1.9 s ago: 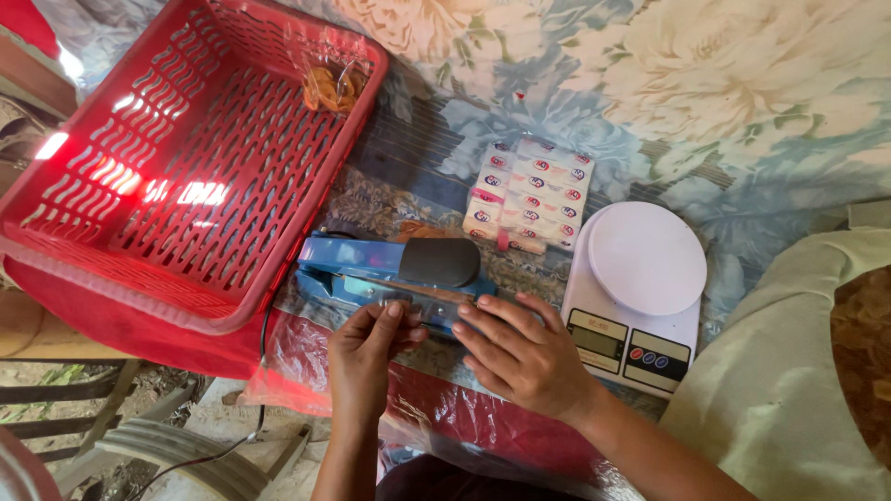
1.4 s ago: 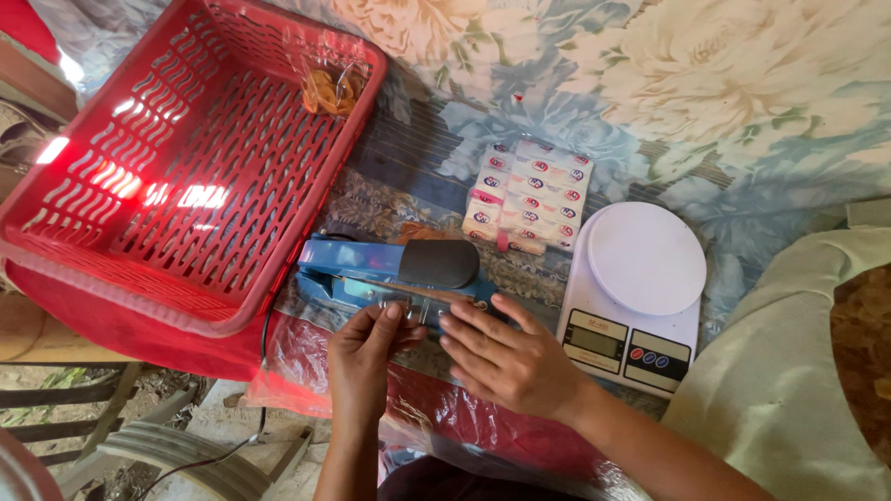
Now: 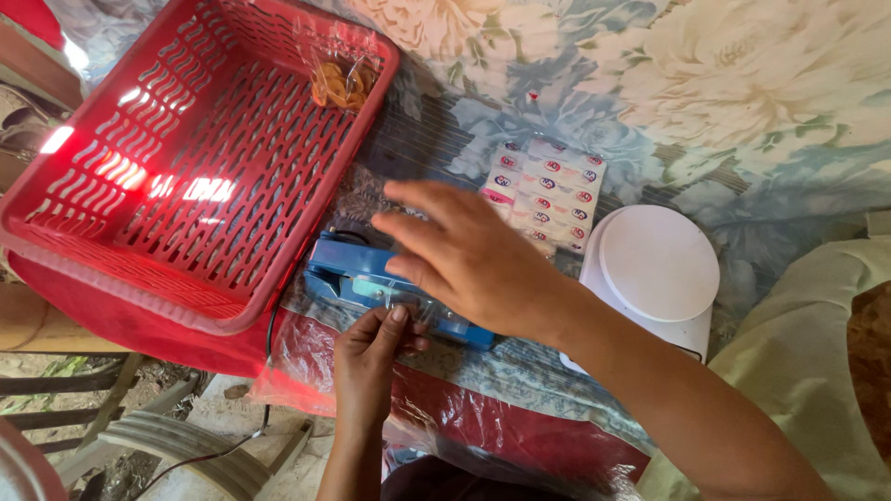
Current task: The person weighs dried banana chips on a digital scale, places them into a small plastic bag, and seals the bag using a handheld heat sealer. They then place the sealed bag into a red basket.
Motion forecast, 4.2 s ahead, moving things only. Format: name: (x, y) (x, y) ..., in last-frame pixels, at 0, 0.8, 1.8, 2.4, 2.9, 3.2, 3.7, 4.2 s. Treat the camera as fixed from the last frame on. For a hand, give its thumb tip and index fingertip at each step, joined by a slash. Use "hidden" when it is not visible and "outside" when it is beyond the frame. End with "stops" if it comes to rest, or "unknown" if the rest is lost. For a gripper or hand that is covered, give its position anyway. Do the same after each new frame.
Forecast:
clear plastic bag of banana chips: (412, 301) (422, 299) (432, 296) (416, 298) (413, 294) (416, 294) (423, 294) (423, 295)
left hand: (398, 310)/(414, 316) (392, 309)/(409, 318) (411, 306)/(425, 302) (414, 306)/(432, 303) (415, 306)/(432, 300) (414, 306)/(432, 302) (422, 312)/(431, 312) (424, 316)/(432, 315)
right hand: (395, 270)/(385, 221) (446, 319)/(447, 302) (488, 348)/(485, 331) (376, 264)/(371, 220) (409, 270)/(396, 228) (417, 271)/(404, 232) (425, 270)/(410, 233) (430, 267)/(411, 231)

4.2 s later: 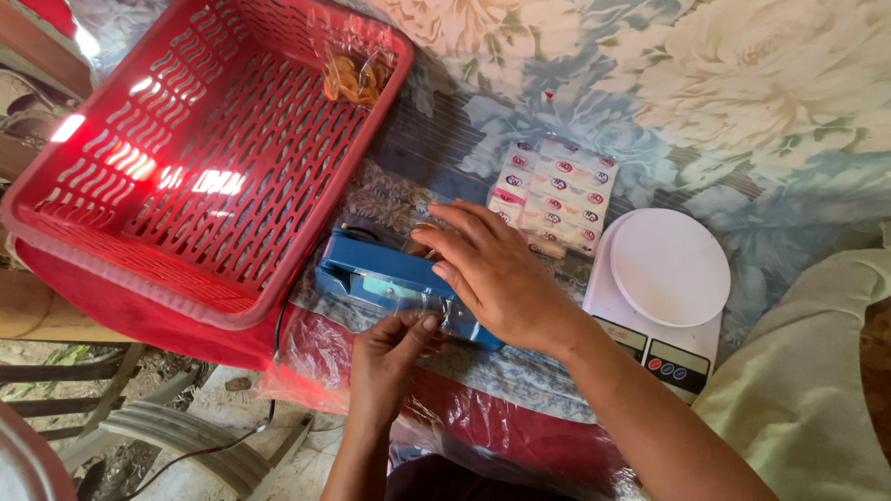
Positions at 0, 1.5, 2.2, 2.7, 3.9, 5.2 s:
left hand: (430, 320)/(437, 318) (430, 324)/(438, 324) (428, 317)/(438, 316) (427, 312)/(439, 310) (426, 304)/(436, 303) (386, 284)/(403, 304)
right hand: (439, 271)/(421, 235) (442, 277)/(424, 244) (514, 173)/(495, 172) (457, 252)/(439, 229) (494, 309)/(493, 272) (469, 328)/(458, 305)

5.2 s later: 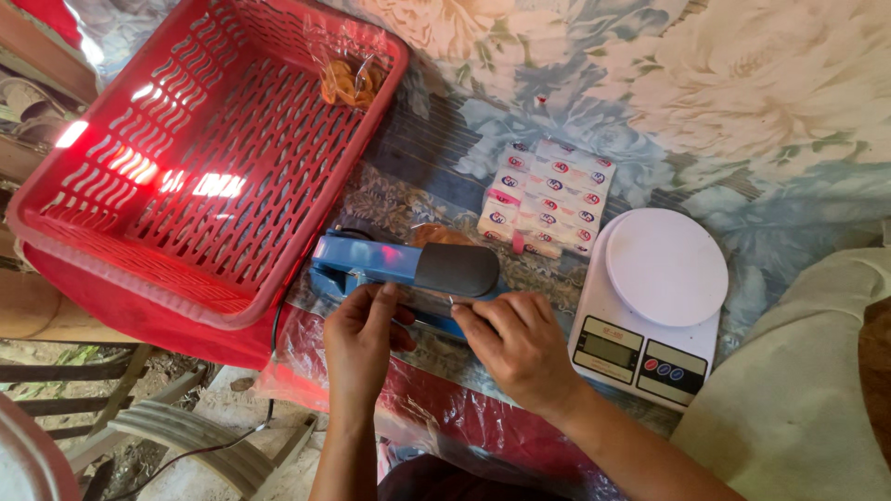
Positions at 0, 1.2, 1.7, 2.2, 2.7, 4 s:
clear plastic bag of banana chips: (426, 295) (448, 293) (438, 292) (438, 293) (425, 288) (430, 296)
left hand: (386, 284)/(403, 304) (431, 300)/(446, 311) (427, 304)/(438, 312) stops
right hand: (469, 328)/(457, 306) (479, 337)/(460, 315) (482, 337)/(459, 308) (528, 236)/(516, 222) (397, 247)/(379, 207) (454, 262)/(405, 226)

